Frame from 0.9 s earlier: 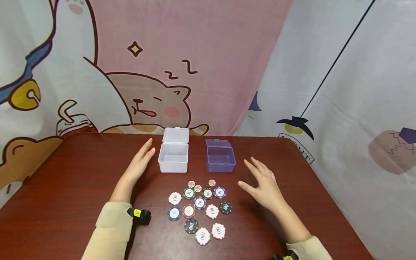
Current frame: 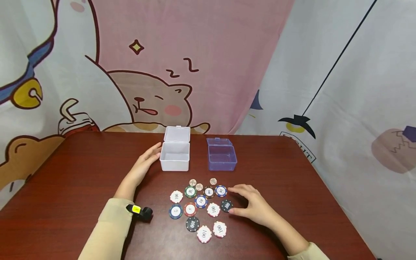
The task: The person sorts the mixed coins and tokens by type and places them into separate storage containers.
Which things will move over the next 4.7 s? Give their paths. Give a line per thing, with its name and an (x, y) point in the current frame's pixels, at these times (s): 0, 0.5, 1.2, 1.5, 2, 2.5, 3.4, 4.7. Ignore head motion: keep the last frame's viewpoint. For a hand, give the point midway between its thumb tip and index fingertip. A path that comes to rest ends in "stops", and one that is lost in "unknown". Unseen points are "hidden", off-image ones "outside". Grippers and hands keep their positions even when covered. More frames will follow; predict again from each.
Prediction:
black poker chip: (227, 205) (227, 205) (226, 206) (225, 204) (225, 197) (216, 185) (196, 158) (181, 148)
right hand: (233, 201) (231, 208) (231, 209) (231, 207) (230, 200) (221, 188) (201, 161) (185, 149)

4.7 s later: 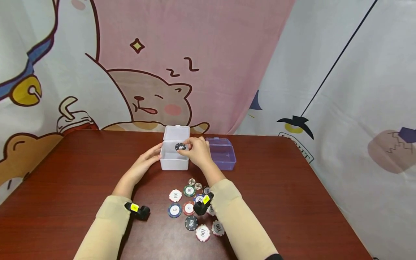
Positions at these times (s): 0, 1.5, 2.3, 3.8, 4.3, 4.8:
black poker chip: (181, 147) (179, 157) stops
white poker chip with red edge marks: (175, 196) (175, 196) (175, 196) (176, 196) (178, 192) (181, 179)
right hand: (185, 148) (187, 155) (181, 184) (180, 198) (182, 194) (185, 180)

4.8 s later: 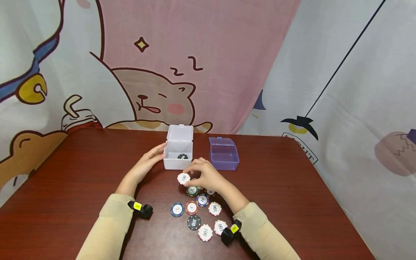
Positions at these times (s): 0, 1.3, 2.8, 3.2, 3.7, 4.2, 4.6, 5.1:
white poker chip with red edge marks: (184, 178) (187, 149) (186, 157) stops
right hand: (188, 180) (191, 150) (189, 147) (188, 148) (189, 155) (187, 166) (184, 176) (182, 191)

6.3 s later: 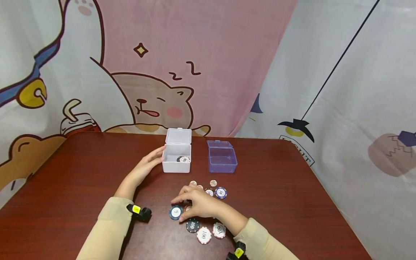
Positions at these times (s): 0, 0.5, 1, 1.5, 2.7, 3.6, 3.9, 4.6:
blue poker chip: (176, 212) (176, 213) (177, 212) (178, 206) (185, 166) (186, 154) stops
right hand: (178, 214) (179, 215) (180, 215) (181, 208) (189, 168) (189, 155) stops

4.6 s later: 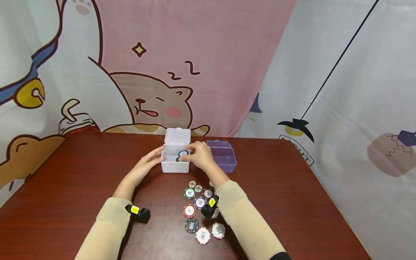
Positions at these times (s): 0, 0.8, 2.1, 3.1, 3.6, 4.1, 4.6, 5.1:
red poker chip: (189, 210) (189, 210) (189, 210) (189, 210) (189, 211) (189, 211) (189, 202) (191, 193)
right hand: (187, 153) (189, 156) (190, 195) (193, 213) (194, 214) (193, 213) (193, 205) (195, 195)

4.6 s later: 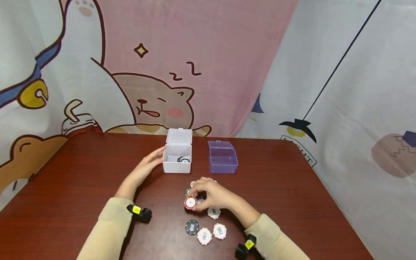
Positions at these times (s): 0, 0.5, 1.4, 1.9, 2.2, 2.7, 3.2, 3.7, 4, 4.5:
red poker chip: (190, 202) (192, 193) (191, 162) (188, 154) (186, 152) (184, 151) (182, 151) (183, 159) stops
right hand: (194, 205) (196, 196) (195, 164) (192, 156) (190, 154) (188, 153) (187, 152) (186, 152) (186, 152) (188, 161)

